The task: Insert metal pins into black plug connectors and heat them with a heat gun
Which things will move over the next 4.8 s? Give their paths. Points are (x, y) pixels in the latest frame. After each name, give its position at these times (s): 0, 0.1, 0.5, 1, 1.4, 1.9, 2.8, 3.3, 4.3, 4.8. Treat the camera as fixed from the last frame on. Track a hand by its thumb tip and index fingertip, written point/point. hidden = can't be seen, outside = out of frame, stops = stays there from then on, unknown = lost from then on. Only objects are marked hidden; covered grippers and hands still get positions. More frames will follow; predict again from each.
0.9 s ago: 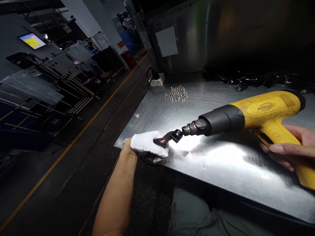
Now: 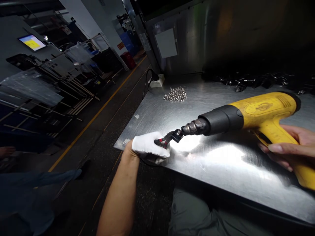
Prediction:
yellow heat gun: (260, 116) (260, 116) (260, 116) (260, 116) (260, 115) (260, 115) (260, 115) (261, 115) (266, 110) (268, 111)
red and black cutting pliers: (164, 141) (164, 141) (164, 141) (164, 141) (163, 140) (163, 140) (164, 139) (164, 140) (170, 133) (170, 130)
black plug connector: (177, 136) (177, 136) (178, 135) (177, 134) (175, 133) (176, 134) (177, 133) (176, 132) (173, 119) (170, 117)
left hand: (170, 157)/(162, 162) (170, 158)/(162, 161) (170, 157)/(163, 160) (172, 156)/(163, 160) (170, 156)/(163, 160) (171, 156)/(164, 160) (171, 156)/(164, 160) (172, 155)/(165, 159) (177, 133)/(173, 141) (174, 129)/(169, 131)
right hand: (271, 149)/(270, 148) (270, 148)/(270, 148) (271, 147)/(271, 148) (270, 147)/(270, 148) (271, 148)/(269, 147) (270, 147)/(269, 146) (270, 146)/(268, 146) (270, 146)/(270, 147) (271, 141)/(265, 145) (272, 142)/(268, 149)

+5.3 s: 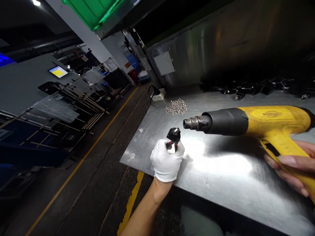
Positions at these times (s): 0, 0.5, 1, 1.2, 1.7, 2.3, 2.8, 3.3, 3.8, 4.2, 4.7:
yellow heat gun: (267, 122) (264, 125) (264, 125) (263, 125) (264, 125) (264, 124) (264, 124) (264, 124) (263, 124) (250, 128) (161, 128)
red and black cutting pliers: (172, 144) (171, 144) (171, 144) (171, 144) (171, 144) (171, 144) (172, 144) (171, 144) (171, 144) (168, 147) (143, 193)
black plug connector: (174, 134) (171, 134) (172, 134) (172, 134) (172, 134) (172, 133) (172, 133) (172, 133) (172, 134) (166, 133) (140, 173)
left hand: (175, 142)/(170, 147) (175, 142)/(169, 146) (174, 143)/(170, 146) (174, 143)/(170, 146) (175, 143)/(170, 146) (175, 142)/(170, 146) (175, 143)/(170, 147) (175, 143)/(170, 146) (175, 142)/(169, 146) (171, 148)/(168, 149) (145, 198)/(148, 186)

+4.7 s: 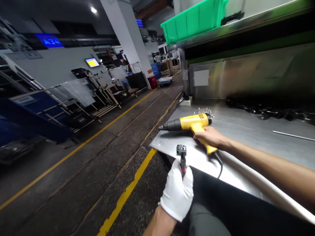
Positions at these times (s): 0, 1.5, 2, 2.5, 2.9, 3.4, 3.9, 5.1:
yellow heat gun: (193, 124) (186, 124) stops
red and black cutting pliers: (183, 165) (244, 155) (250, 148) (247, 143) (244, 148) (243, 148) (244, 149) (252, 151)
black plug connector: (182, 150) (254, 143) (261, 139) (259, 137) (253, 144) (251, 145) (252, 146) (259, 146)
metal hex key: (294, 136) (294, 136) (285, 129) (307, 137) (301, 152) (297, 152) (296, 154) (293, 154)
left hand: (186, 169)/(188, 162) (259, 160)/(252, 163) (261, 151)/(254, 148) (255, 147)/(249, 146) (249, 152)/(245, 146) (247, 151)/(244, 147) (249, 154)/(245, 148) (259, 154)/(247, 153)
right hand: (193, 134)/(194, 136) outside (287, 132)/(290, 129) outside/(311, 139) (307, 151)/(301, 152) (307, 152)/(300, 153) (307, 156)/(303, 158) (305, 158)/(314, 166)

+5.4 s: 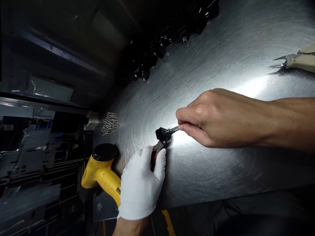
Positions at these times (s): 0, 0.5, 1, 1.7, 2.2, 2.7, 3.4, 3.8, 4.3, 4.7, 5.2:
black plug connector: (161, 134) (165, 138) (166, 140) (171, 145) (167, 140) (162, 138) (161, 137) (161, 135) stops
metal hex key: (178, 128) (180, 133) (182, 138) (187, 148) (181, 141) (168, 136) (165, 135) (165, 131) (168, 128) (167, 128) (157, 129)
small metal pin: hidden hidden hidden hidden hidden (166, 136) (163, 134) (162, 130) (163, 128) (163, 126) (160, 122)
left hand: (161, 153)/(155, 155) (162, 156)/(156, 155) (161, 158)/(156, 154) (164, 160)/(156, 154) (162, 157)/(155, 152) (159, 155)/(154, 151) (159, 154)/(154, 152) (159, 153)/(153, 155) stops
right hand: (186, 124)/(199, 130) (187, 127)/(194, 130) (187, 131)/(200, 131) (189, 138)/(206, 133) (187, 131)/(197, 131) (183, 131)/(195, 131) (180, 130)/(191, 130) (178, 127)/(192, 128) (176, 124)/(191, 127) (175, 122)/(193, 127) (172, 118)/(191, 124)

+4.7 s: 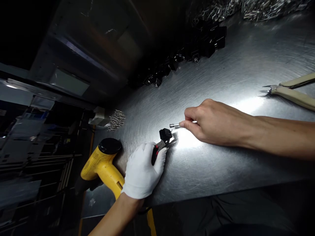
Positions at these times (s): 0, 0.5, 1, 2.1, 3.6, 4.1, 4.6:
red and black cutting pliers: (158, 148) (158, 148) (147, 176) (145, 184) outside (190, 207) hidden
black plug connector: (165, 135) (165, 133) (145, 152) (136, 164) hidden hidden hidden
metal hex key: (181, 125) (176, 123) (119, 163) hidden hidden hidden (208, 139)
small metal pin: (172, 126) (170, 122) (161, 125) hidden hidden hidden hidden
left hand: (162, 150)/(156, 152) (162, 149)/(156, 153) (148, 175)/(153, 178) (141, 187)/(146, 177) outside (201, 229)/(224, 201) unknown
right hand: (182, 123)/(197, 130) (181, 120)/(196, 127) (166, 122)/(180, 126) (107, 125)/(105, 118) (294, 87)/(300, 82) (179, 97)/(175, 87) (146, 89)/(143, 82)

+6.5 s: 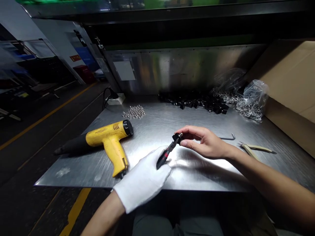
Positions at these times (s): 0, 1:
red and black cutting pliers: (166, 153) (146, 179)
black plug connector: (178, 138) (160, 156)
left hand: (168, 164)/(171, 163) (143, 185)/(145, 191)
right hand: (183, 144)/(176, 135) (164, 158)/(156, 147)

